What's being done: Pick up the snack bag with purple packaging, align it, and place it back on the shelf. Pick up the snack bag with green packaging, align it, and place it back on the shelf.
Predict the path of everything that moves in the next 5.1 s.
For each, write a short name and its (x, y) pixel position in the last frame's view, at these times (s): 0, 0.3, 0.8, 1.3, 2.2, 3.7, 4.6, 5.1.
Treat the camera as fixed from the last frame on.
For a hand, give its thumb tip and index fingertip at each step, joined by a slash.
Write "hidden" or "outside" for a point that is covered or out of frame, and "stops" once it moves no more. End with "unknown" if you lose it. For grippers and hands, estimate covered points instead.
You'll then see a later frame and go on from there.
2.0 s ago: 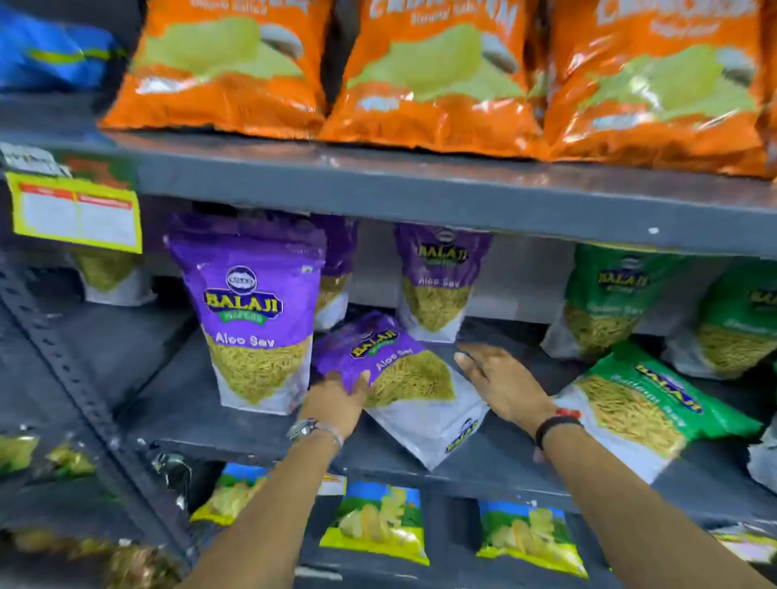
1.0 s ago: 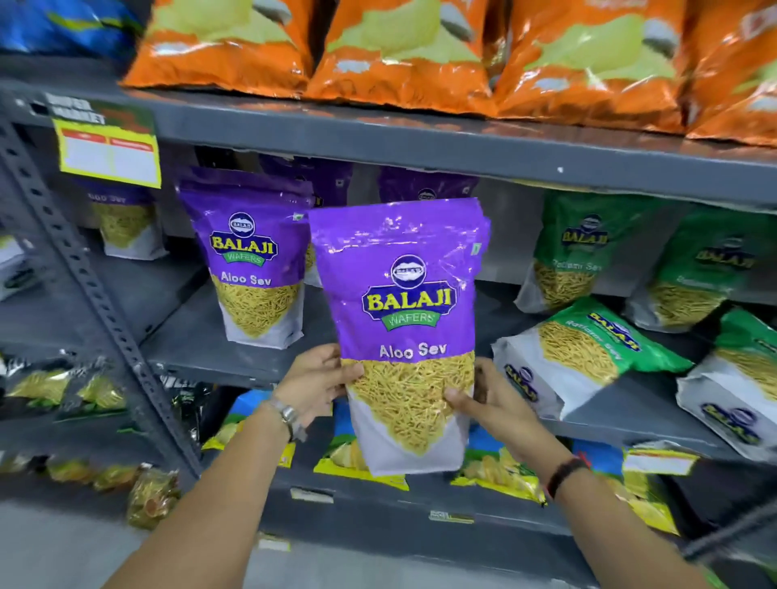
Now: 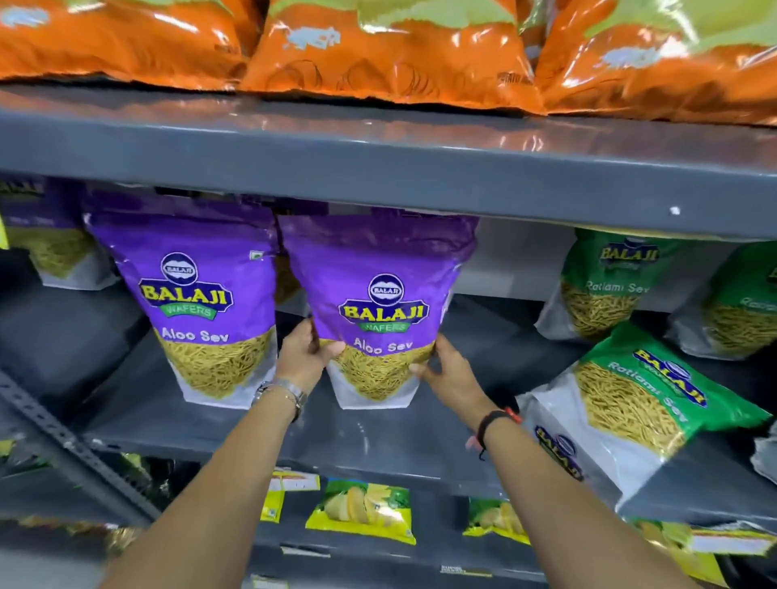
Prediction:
green Balaji Ratlami Sev bag: (631, 410) (631, 410) (626, 411) (659, 433) (627, 338) (633, 334) stops
green Balaji Ratlami Sev bag: (766, 459) (766, 459) (766, 459) (766, 459) (766, 459) outside outside outside
left hand: (338, 351)/(332, 324) (356, 376)/(326, 349) (586, 379)/(545, 361) (601, 461)/(587, 448) (587, 407)/(553, 352) outside outside/(766, 399) (758, 459)/(712, 411)
right hand: (407, 365)/(416, 337) (450, 378)/(462, 339) (646, 422)/(677, 444) (662, 479)/(656, 465) (640, 401)/(648, 355) outside outside outside

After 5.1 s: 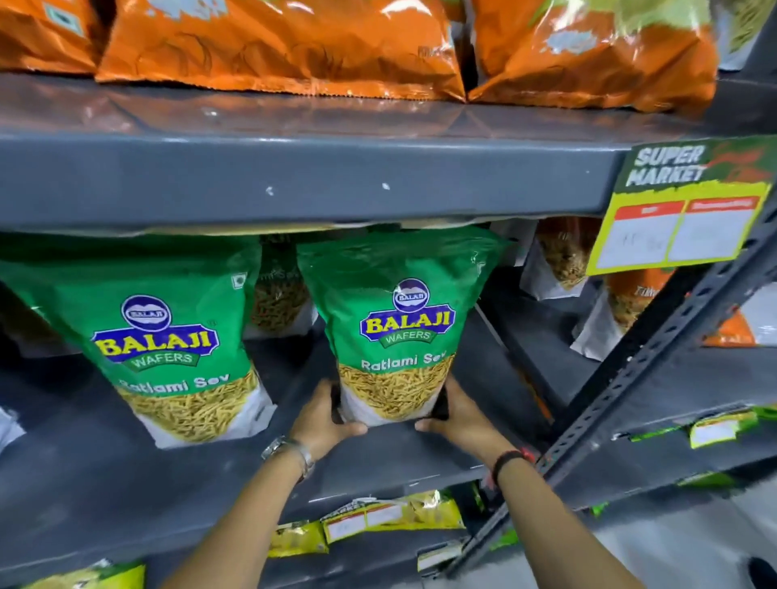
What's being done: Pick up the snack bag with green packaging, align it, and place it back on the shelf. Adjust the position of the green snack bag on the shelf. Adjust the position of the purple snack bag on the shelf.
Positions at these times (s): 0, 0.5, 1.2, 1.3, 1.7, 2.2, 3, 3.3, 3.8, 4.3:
green Balaji Ratlami Sev bag: (158, 340) (158, 340) (158, 340) (158, 340) (158, 340) (158, 340) (251, 341) (260, 344) (267, 343) (267, 343)
green Balaji Ratlami Sev bag: (401, 325) (466, 324) (468, 323) (470, 324) (479, 328) stops
left hand: (373, 430)/(347, 389) (423, 423)/(392, 388) (419, 420)/(396, 399) (419, 421)/(397, 398) (404, 427)/(371, 383) (187, 462)/(119, 407) (242, 452)/(213, 411) (244, 459)/(214, 435) (235, 466)/(193, 412) outside
right hand: (414, 426)/(425, 368) (465, 419)/(479, 370) (468, 418)/(484, 375) (469, 419)/(485, 377) (488, 431)/(506, 404) (245, 447)/(285, 374) (290, 448)/(313, 394) (297, 443)/(318, 399) (308, 443)/(343, 385) (56, 467)/(95, 430)

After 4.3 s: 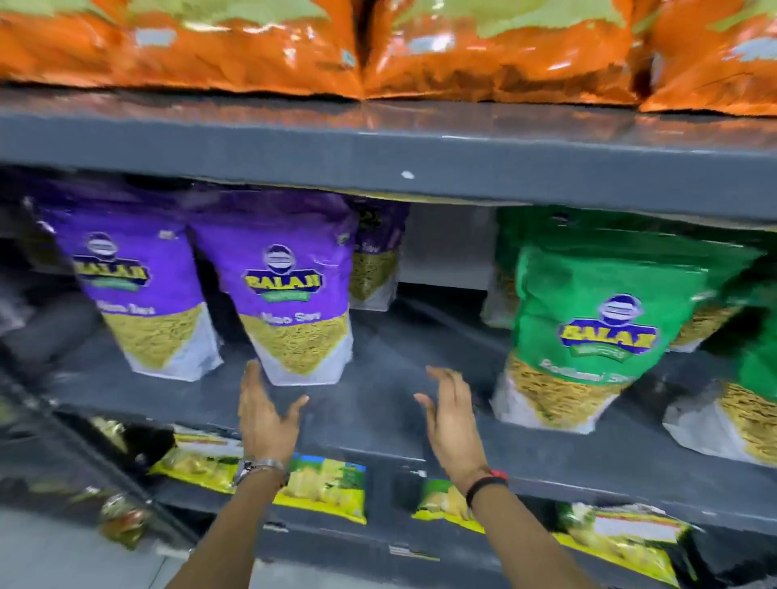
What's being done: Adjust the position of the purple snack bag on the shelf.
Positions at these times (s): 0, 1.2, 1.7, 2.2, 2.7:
purple Balaji Aloo Sev bag: (282, 289) (321, 298) stops
left hand: (306, 397)/(256, 362) (296, 389)/(281, 351) (295, 389)/(282, 354) stops
right hand: (415, 389)/(424, 369) (319, 392)/(358, 361) stops

